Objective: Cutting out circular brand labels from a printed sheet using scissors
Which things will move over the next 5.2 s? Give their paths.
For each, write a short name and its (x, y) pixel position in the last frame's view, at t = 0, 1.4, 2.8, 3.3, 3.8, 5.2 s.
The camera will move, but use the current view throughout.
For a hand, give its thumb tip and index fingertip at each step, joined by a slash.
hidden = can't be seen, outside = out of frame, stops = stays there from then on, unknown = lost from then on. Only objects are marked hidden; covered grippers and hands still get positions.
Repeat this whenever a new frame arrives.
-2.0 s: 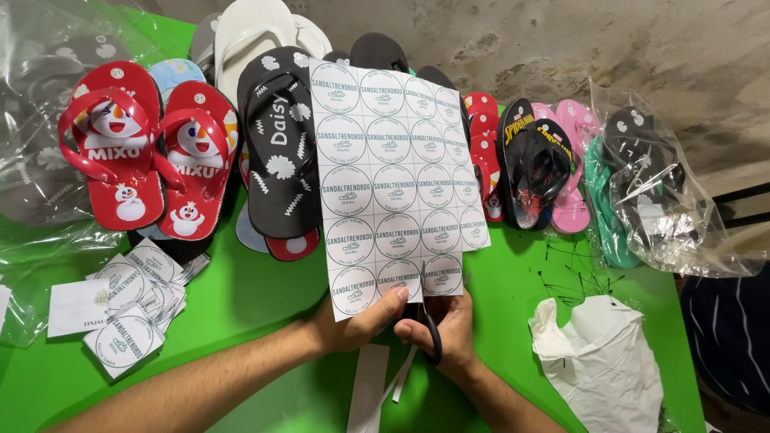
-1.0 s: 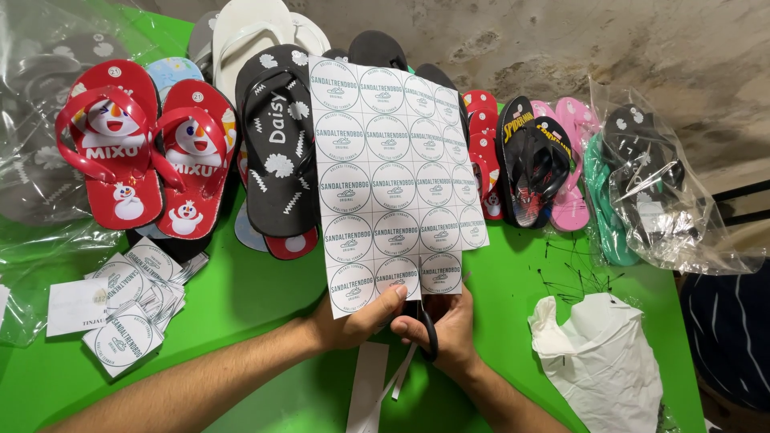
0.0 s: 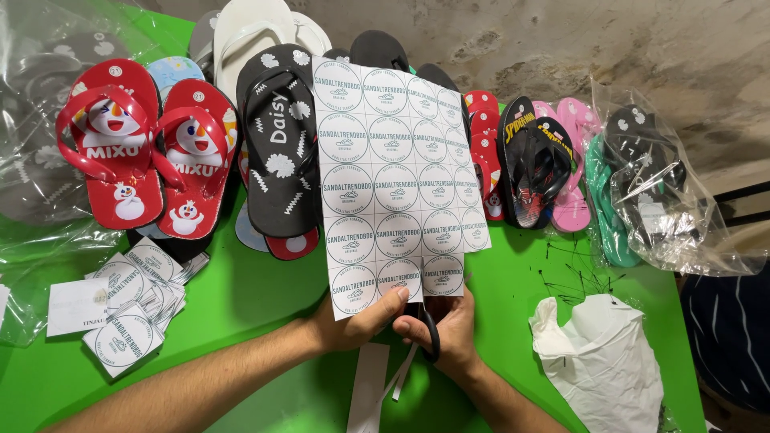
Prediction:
printed label sheet: (396, 182) (395, 181) (390, 178) (399, 179) (413, 189) (416, 188)
black-handled scissors: (423, 314) (421, 313) (420, 313) (407, 335) (387, 344) (389, 340)
left hand: (406, 288)/(392, 313) (405, 288)/(389, 315) (401, 285)/(417, 267) (362, 271)/(380, 237) (366, 264)/(379, 232) (382, 272)/(385, 277)
right hand: (397, 322)/(411, 287) (393, 321)/(412, 291) (391, 323)/(398, 294) (379, 353)/(397, 325) (375, 392)/(401, 336) (373, 371)/(416, 358)

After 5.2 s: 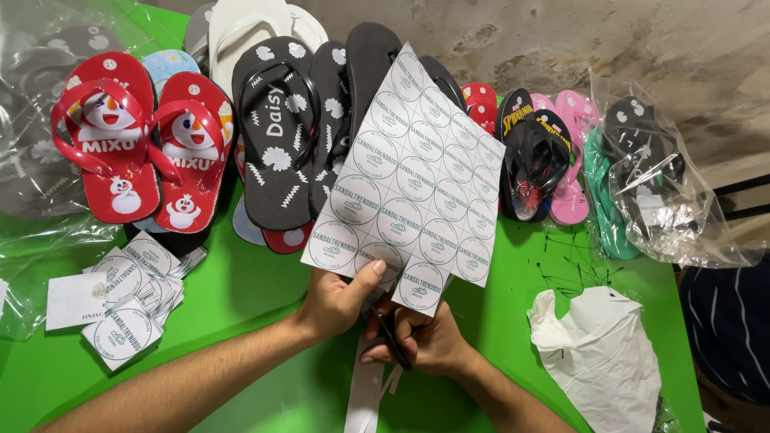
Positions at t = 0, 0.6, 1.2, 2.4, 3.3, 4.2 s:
printed label sheet: (411, 180) (397, 165) (404, 174) (412, 184) stops
black-handled scissors: (386, 332) (386, 341) (402, 341) (410, 309) stops
left hand: (378, 264)/(381, 269) (393, 262)/(381, 275) (378, 252)/(353, 214) (379, 249)/(362, 217) (381, 265)/(364, 298) (384, 270)/(360, 295)
right hand: (370, 363)/(412, 350) (364, 371)/(408, 358) (373, 375)/(409, 331) (390, 336)/(399, 280) (392, 341)/(400, 288) (401, 340)/(402, 295)

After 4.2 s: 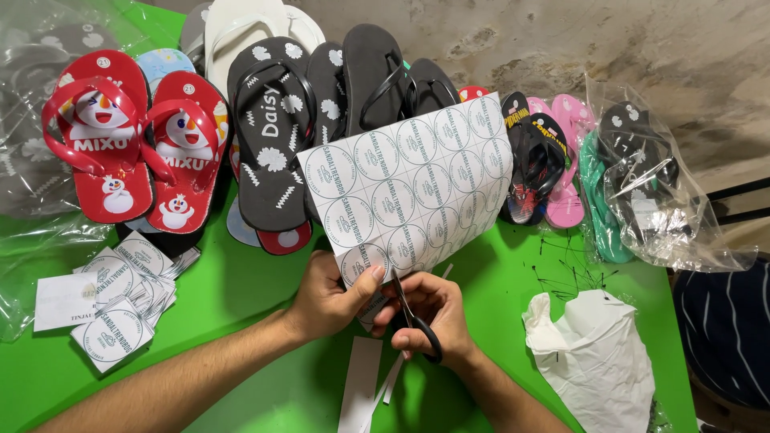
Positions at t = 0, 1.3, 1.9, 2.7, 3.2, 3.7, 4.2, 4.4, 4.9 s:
left hand: (380, 270)/(355, 295) (381, 272)/(354, 297) (380, 272)/(356, 297) (379, 270)/(354, 296) (381, 273)/(363, 298) (382, 274)/(360, 299) (380, 272)/(361, 297) (380, 273)/(359, 299) (358, 254)/(347, 288)
right hand: (396, 341)/(398, 296) (387, 341)/(395, 296) (385, 336)/(390, 294) stops

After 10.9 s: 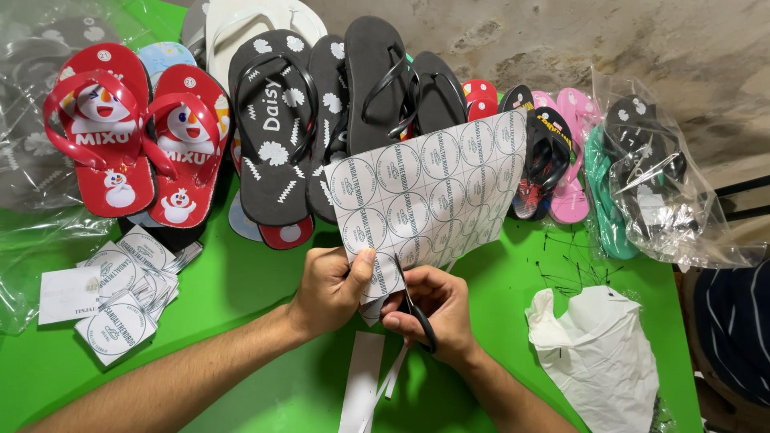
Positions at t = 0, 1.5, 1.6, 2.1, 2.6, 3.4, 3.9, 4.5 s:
black-handled scissors: (409, 301) (409, 300) (409, 300) (412, 302) (411, 301) (410, 301) (411, 309) (432, 294)
right hand: (388, 319)/(396, 287) (387, 319)/(398, 286) (387, 319)/(398, 286) (391, 320)/(400, 289) (389, 319)/(400, 287) (388, 319)/(403, 285) (385, 326)/(394, 289) (402, 291)/(425, 266)

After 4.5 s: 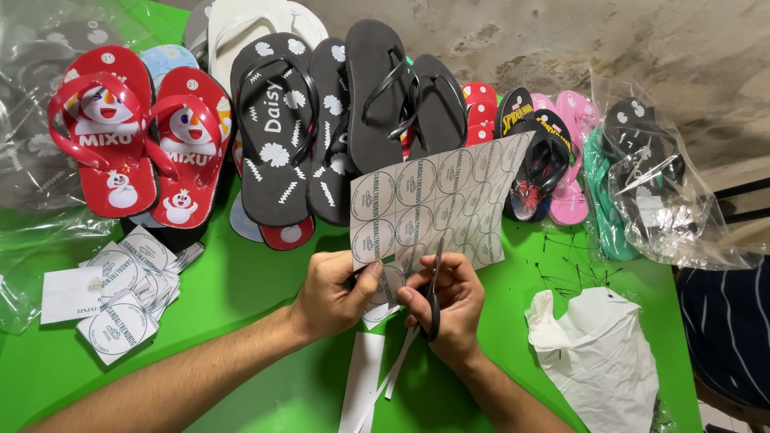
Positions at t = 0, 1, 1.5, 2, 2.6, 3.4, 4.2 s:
printed label sheet: (436, 204) (445, 232) (448, 163) (495, 157) (403, 141) (382, 146) (391, 146)
black-handled scissors: (432, 295) (411, 325) (423, 307) (435, 301) (435, 303) (439, 308) (465, 294)
cut-out square label: (378, 314) (348, 339) stops
cut-out square label: (387, 284) (372, 322) stops
left hand: (379, 266)/(354, 289) (374, 245)/(355, 281) (361, 244)/(373, 274) (368, 248)/(376, 279) (362, 245)/(395, 267) (378, 269)/(388, 277) (379, 281)/(395, 257)
right hand: (402, 292)/(425, 267) (376, 323)/(405, 300) (392, 312)/(419, 293) (405, 298)/(438, 254) (407, 308)/(427, 247) (413, 331)/(418, 250) (448, 304)/(461, 233)

